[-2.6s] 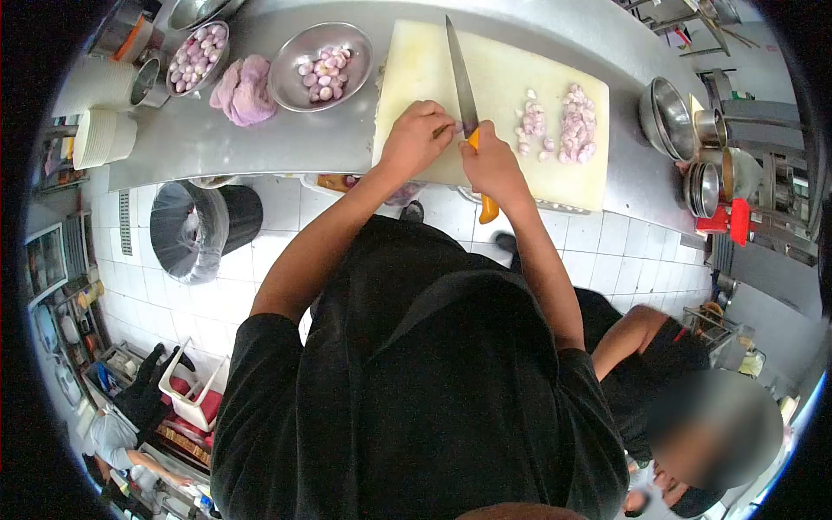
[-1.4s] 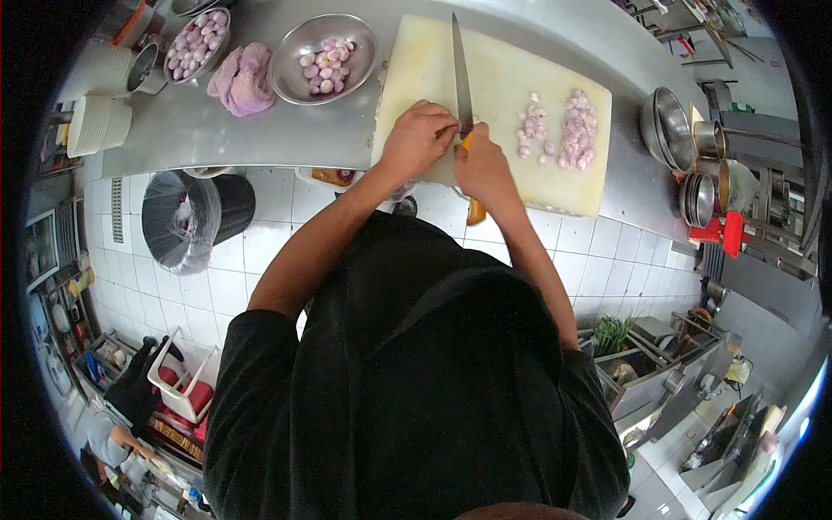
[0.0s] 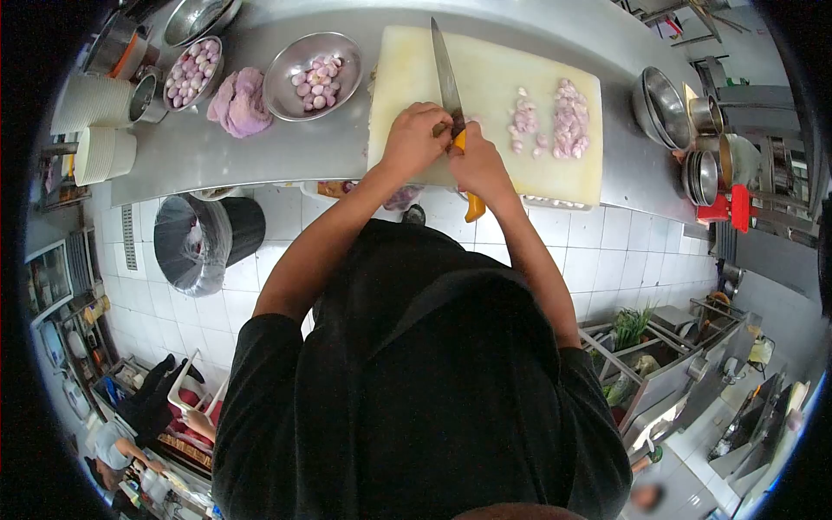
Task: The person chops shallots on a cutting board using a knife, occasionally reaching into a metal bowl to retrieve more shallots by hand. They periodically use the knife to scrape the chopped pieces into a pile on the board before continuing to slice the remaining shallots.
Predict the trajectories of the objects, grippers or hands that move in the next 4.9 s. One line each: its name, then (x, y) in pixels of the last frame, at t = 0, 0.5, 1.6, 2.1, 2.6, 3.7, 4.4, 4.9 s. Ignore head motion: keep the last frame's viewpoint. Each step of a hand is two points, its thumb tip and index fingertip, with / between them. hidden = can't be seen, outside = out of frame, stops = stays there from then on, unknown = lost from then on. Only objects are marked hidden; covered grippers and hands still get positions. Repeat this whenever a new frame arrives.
chef's knife with orange handle: (455, 120) (454, 119) (455, 133) (459, 137) (452, 127) (479, 117) (521, 115) (482, 116)
peeled shallot: (451, 129) (458, 124) (468, 124) (470, 125) (470, 124) (459, 129) hidden hidden
left hand: (446, 131)/(446, 123) (445, 130)/(445, 120) (445, 135)/(442, 132) (446, 135)/(442, 132) (445, 133)/(442, 130) (443, 134)/(442, 127) (317, 93)/(315, 80) (316, 92)/(318, 87)
right hand: (455, 148)/(465, 141) (449, 150)/(463, 138) (453, 164)/(467, 154) (458, 168)/(471, 158) (451, 158)/(462, 148) (473, 148)/(486, 141) (515, 141)/(524, 134) (484, 150)/(495, 134)

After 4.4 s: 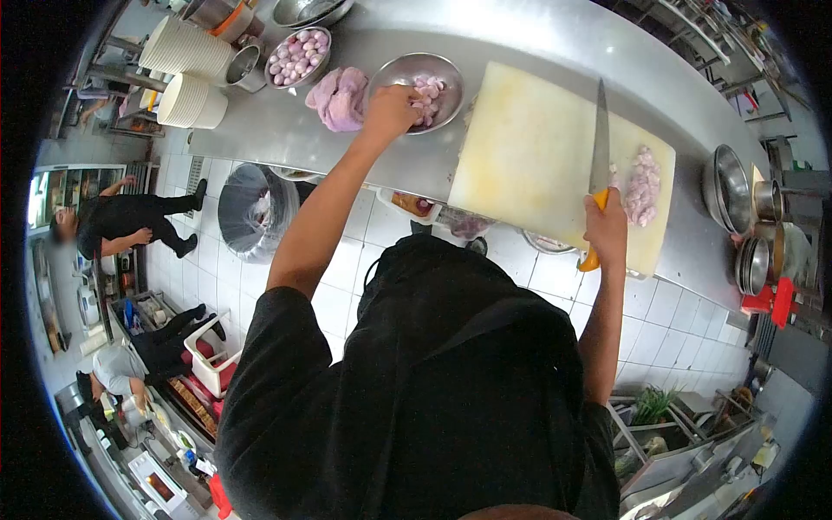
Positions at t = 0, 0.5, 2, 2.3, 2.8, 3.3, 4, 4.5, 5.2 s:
chef's knife with orange handle: (599, 175) (564, 170) (534, 154) (533, 151) (531, 152) (530, 152) (528, 152) (540, 153) (598, 196)
left hand: (417, 110)/(417, 98) (415, 109)/(418, 105) (518, 161)/(520, 155) (516, 159)/(518, 155) (516, 158)/(518, 154) (516, 157)/(515, 156) (516, 158)/(518, 154) (519, 162)/(522, 153) (441, 97)/(445, 84)
right hand: (589, 200)/(599, 194) (560, 203)/(572, 190) (527, 178)/(540, 177) (527, 175)/(541, 173) (526, 179)/(540, 176) (527, 177)/(540, 176) (524, 175)/(535, 175) (535, 179)/(547, 178) (586, 218)/(593, 222)

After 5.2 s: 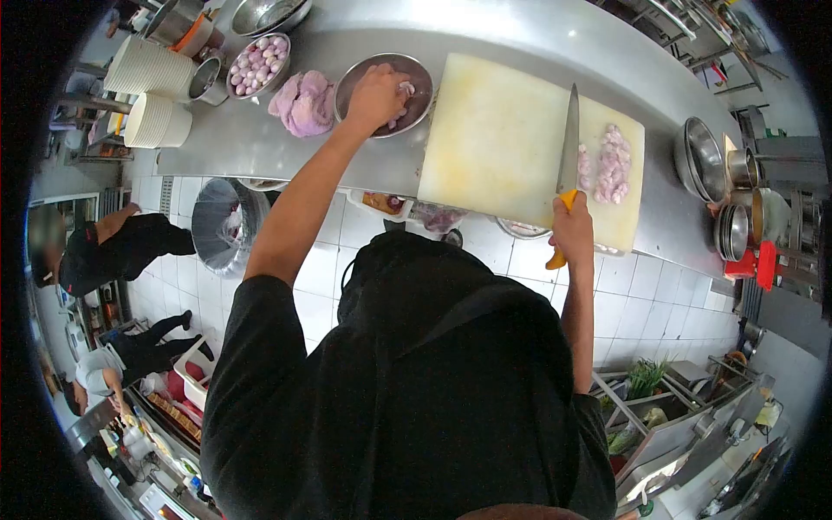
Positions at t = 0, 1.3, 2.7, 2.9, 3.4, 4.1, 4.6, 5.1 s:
chef's knife with orange handle: (568, 177) (559, 177) (510, 159) stops
peeled shallot: (407, 88) (504, 169) (502, 168) (501, 168) (500, 168) (501, 168) (495, 162) hidden
left hand: (403, 93)/(406, 79) (502, 175)/(510, 171) (496, 167)/(497, 167) (495, 169)/(497, 168) (494, 170)/(497, 166) (492, 169)/(496, 165) (491, 162)/(492, 158) (438, 120)/(440, 103)
right hand: (558, 199)/(565, 203) (548, 202)/(560, 201) (506, 189)/(519, 183) stops

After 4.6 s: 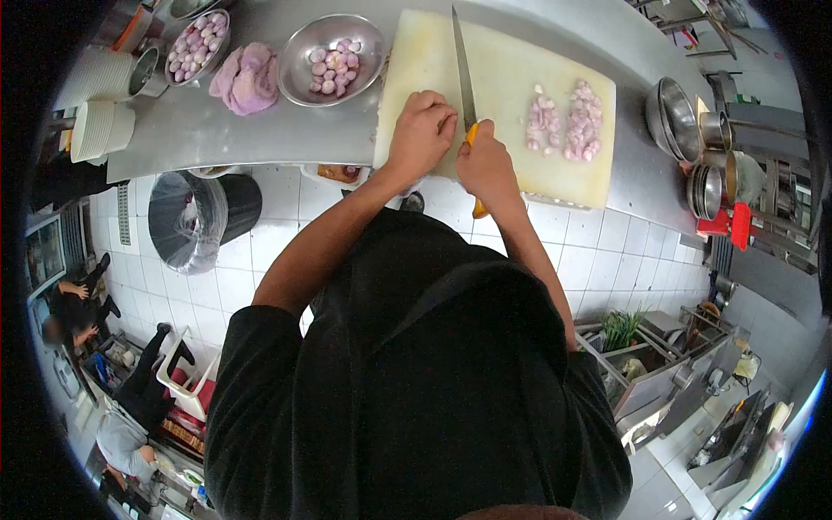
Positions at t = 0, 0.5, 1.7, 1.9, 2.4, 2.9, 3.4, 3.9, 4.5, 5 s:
chef's knife with orange handle: (469, 113) (470, 113) (524, 134) (523, 132) (523, 132) (523, 131) (501, 122) (476, 116) stops
peeled shallot: hidden hidden hidden hidden hidden (361, 45) (461, 118) stops
left hand: (452, 122)/(453, 117) (391, 80)/(393, 62) (201, 56)/(201, 48) (134, 167)/(112, 160) (345, 60)/(330, 49) (355, 48)/(351, 42) (459, 120)/(458, 111) (452, 121)/(453, 114) stops
right hand: (469, 145)/(482, 138) (467, 146)/(480, 139) (519, 163)/(530, 152) (518, 165)/(529, 152) (517, 162)/(528, 150) (516, 161)/(529, 154) (495, 154)/(508, 143) (472, 145)/(487, 138) (472, 136)/(482, 133) (470, 141)/(479, 137)

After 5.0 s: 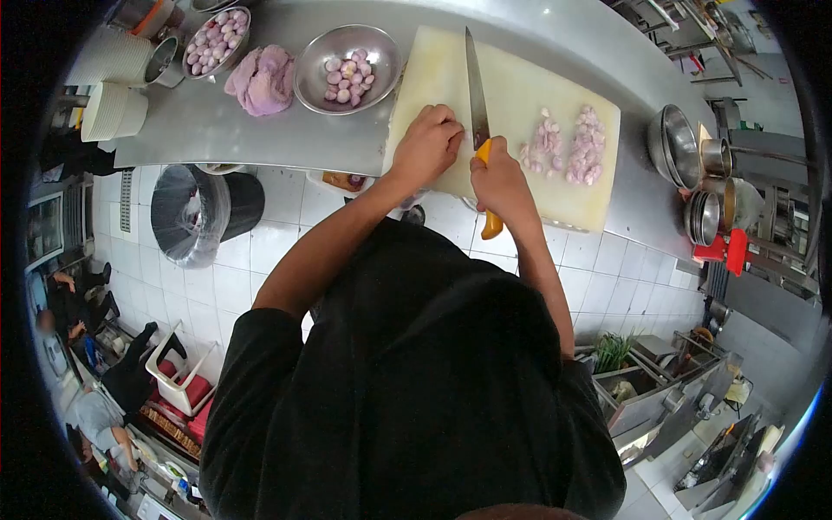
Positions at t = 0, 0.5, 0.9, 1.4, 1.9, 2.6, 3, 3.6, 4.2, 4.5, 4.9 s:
chef's knife with orange handle: (481, 131) (477, 133) (473, 126) (492, 130) (537, 151) (509, 147) (509, 147) (494, 149) (491, 157) stops
peeled shallot: hidden hidden hidden hidden hidden hidden (389, 50) (469, 130) stops
left hand: (456, 139)/(459, 135) (457, 138)/(460, 133) (459, 139)/(460, 133) (459, 133)/(462, 125) (323, 56)/(323, 43) (367, 77)/(369, 67) (397, 60)/(398, 45) (468, 137)/(467, 128) stops
right hand: (476, 160)/(486, 157) (473, 160)/(483, 155) (467, 156)/(480, 151) (490, 156)/(500, 157) (525, 175)/(536, 171) (500, 176)/(514, 170) (499, 177)/(514, 171) (488, 178)/(504, 172) (490, 185)/(499, 185) (487, 184)/(498, 183) (492, 189)/(504, 184)

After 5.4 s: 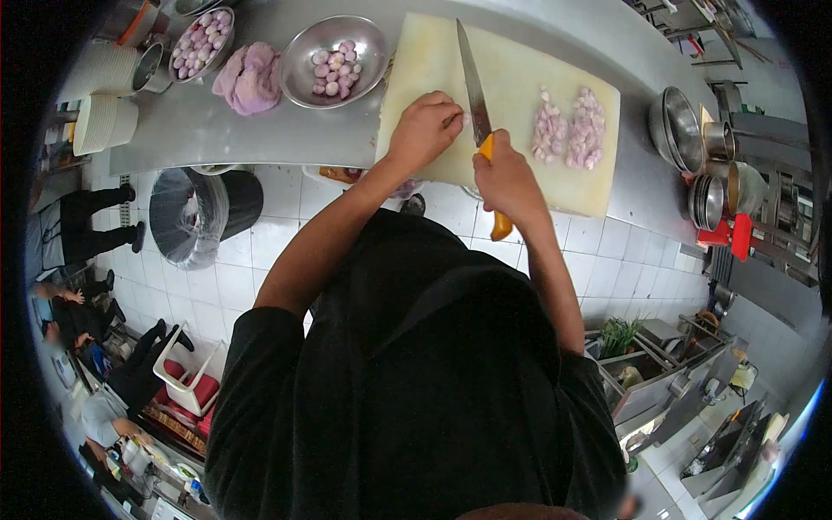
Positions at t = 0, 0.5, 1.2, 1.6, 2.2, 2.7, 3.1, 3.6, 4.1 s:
chef's knife with orange handle: (481, 127) (479, 122) (470, 116) (491, 121) (499, 131) (478, 119) stops
right hand: (477, 158)/(490, 153) (473, 156)/(488, 150) (465, 151)/(480, 142) (492, 148)/(501, 144) (496, 160)/(507, 158) (479, 154)/(490, 147) (473, 149)/(486, 141) stops

